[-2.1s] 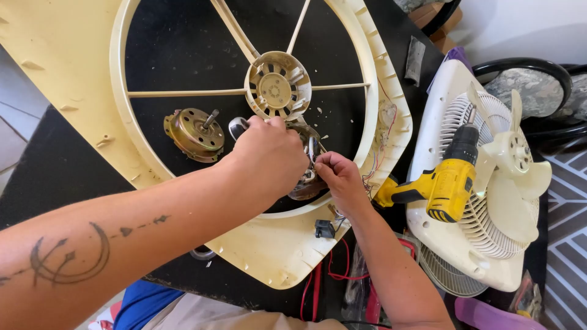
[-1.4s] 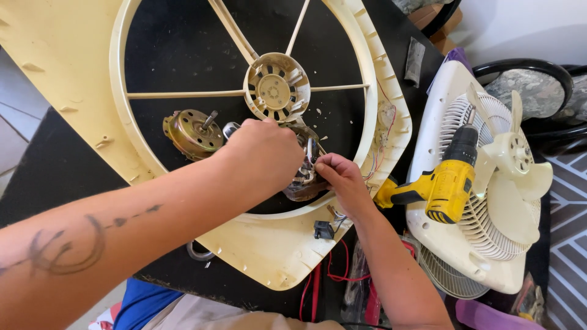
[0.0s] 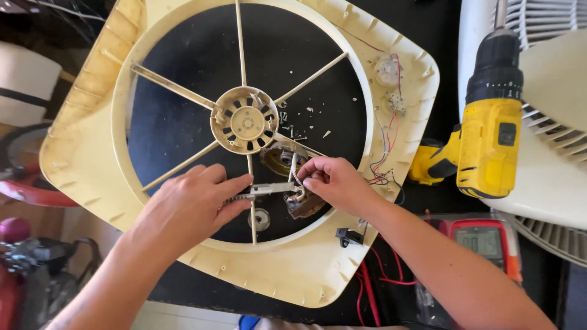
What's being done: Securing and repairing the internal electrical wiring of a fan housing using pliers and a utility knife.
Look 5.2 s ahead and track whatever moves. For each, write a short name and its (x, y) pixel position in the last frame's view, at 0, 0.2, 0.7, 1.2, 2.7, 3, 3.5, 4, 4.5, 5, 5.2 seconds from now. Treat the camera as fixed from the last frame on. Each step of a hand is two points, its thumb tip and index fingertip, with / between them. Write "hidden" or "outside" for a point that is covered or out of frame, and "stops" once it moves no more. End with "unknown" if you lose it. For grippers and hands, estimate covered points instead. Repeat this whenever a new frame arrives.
metal utility knife: (249, 192) (244, 181) (247, 173) (252, 165) (230, 154) (239, 152) (241, 149) (244, 146) (246, 159) (236, 178) (236, 181)
left hand: (244, 201)/(248, 181) (249, 187)/(249, 174) (258, 176)/(249, 173) (267, 171)/(245, 171) (261, 172)/(242, 172) (266, 168)/(243, 170) (276, 160)/(252, 167) (276, 161)/(253, 173) (262, 161)/(242, 172) (249, 186)/(237, 177) (244, 189)/(234, 184)
right hand: (307, 183)/(300, 180) (307, 183)/(299, 179) (309, 182)/(300, 179) (307, 182)/(299, 178) (292, 162)/(295, 165) (292, 164)/(297, 165) (293, 165)/(298, 165) (292, 164)/(297, 163) (295, 160)/(295, 158) (305, 178)/(307, 178) (307, 179)/(303, 179)

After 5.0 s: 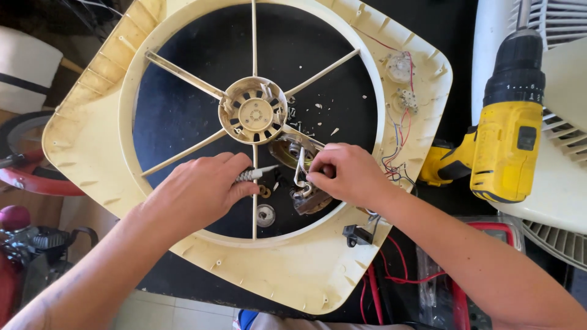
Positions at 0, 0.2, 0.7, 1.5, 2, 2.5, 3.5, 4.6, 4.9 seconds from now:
metal utility knife: (244, 176) (244, 179) (255, 189) (249, 174) (242, 167) (246, 144) (250, 147) (247, 160) (244, 166)
left hand: (258, 184)/(245, 175) (252, 187)/(241, 181) (260, 197)/(263, 181) (256, 189)/(267, 175) (257, 186)/(262, 174) (269, 160)/(263, 166) (276, 160)/(268, 166) (260, 176)/(263, 169) (261, 181)/(261, 173)
right hand: (313, 177)/(315, 177) (315, 178)/(311, 178) (316, 184)/(311, 183) (317, 184)/(311, 183) (311, 185)/(310, 182) (311, 192)/(311, 183) (313, 193)/(312, 184) (316, 168)/(307, 174) (313, 169)/(303, 173)

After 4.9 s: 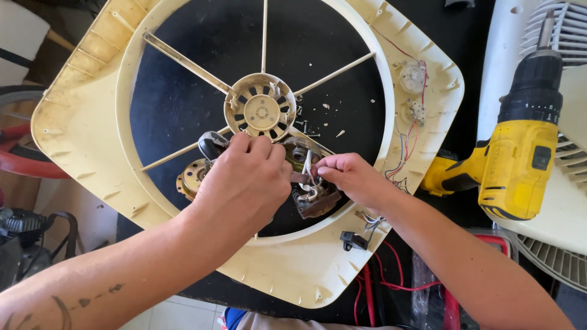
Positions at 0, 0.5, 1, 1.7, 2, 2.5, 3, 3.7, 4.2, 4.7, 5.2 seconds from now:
metal utility knife: (249, 162) (257, 159) (257, 170) (263, 169) (265, 169) (256, 172) (254, 174) (268, 170) (255, 175) (256, 178) (257, 191)
left hand: (266, 179)/(266, 171) (274, 175)/(271, 167) (282, 180)/(272, 173) (276, 176)/(277, 167) (277, 173)/(278, 167) (279, 176)/(267, 173) (277, 178)/(270, 176) (280, 174)/(279, 171) (268, 179)/(274, 173) (261, 187)/(271, 172) (261, 199)/(261, 184)

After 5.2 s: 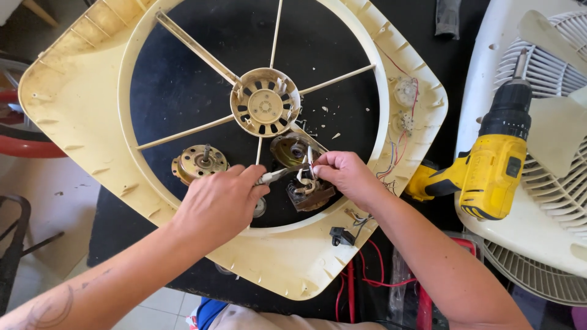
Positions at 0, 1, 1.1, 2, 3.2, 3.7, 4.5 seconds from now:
metal utility knife: (260, 181) (247, 190) (245, 191) (249, 192) (252, 123) (260, 109) (262, 108)
white-sleeved motor wires: (309, 162) (303, 168) (305, 166) (297, 163) (307, 166) stops
left hand: (264, 188)/(263, 174) (248, 198)/(251, 191) (245, 199)/(251, 193) (246, 203)/(255, 192) (263, 152)/(273, 156) (270, 143)/(271, 158) (275, 140)/(267, 158)
right hand: (313, 170)/(310, 170) (304, 180)/(307, 177) (307, 180)/(311, 176) (298, 174)/(298, 167) (313, 173)/(312, 177) (314, 175)/(312, 178) (311, 178)/(311, 182)

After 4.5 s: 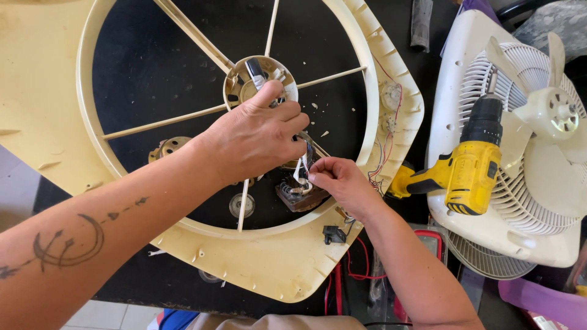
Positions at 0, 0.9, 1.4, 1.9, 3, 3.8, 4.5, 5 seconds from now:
metal utility knife: (272, 99) (271, 105) (267, 105) (265, 110) (270, 177) (274, 181) (277, 180) (269, 185)
left hand: (284, 135)/(275, 153) (285, 130)/(284, 143) (284, 130)/(281, 141) (277, 131)/(276, 139) (291, 178)/(266, 182) (295, 175)/(274, 191) (308, 170)/(290, 191) (300, 171)/(280, 185)
right hand: (309, 175)/(309, 179) (310, 175)/(308, 171) (311, 174)/(308, 171) (319, 153)/(315, 149) (300, 149)/(293, 151) (293, 152)/(289, 151) (294, 155)/(296, 155) (308, 161)/(309, 155)

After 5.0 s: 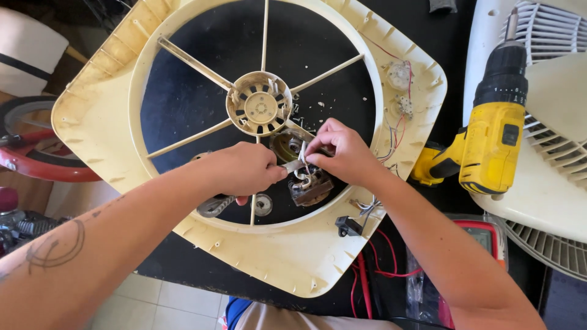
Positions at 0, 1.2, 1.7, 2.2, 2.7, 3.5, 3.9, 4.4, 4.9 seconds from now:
metal utility knife: (252, 186) (255, 182) (255, 179) (261, 178) (255, 177) (259, 179) (259, 179) (258, 184) (241, 195)
left hand: (276, 170)/(267, 185) (274, 173)/(267, 174) (278, 172)/(265, 189) (294, 168)/(272, 185) (293, 167)/(270, 184) (296, 169)/(278, 182) (296, 170)/(279, 182) (295, 173)/(276, 186) (246, 201)/(238, 194)
right hand: (307, 160)/(306, 155) (308, 164)/(306, 162) (306, 164)/(304, 163) (305, 165)/(305, 164) (307, 162)/(306, 162) (305, 162)/(306, 162) (305, 162)/(306, 162) (306, 161)/(305, 163) (309, 169)/(305, 166)

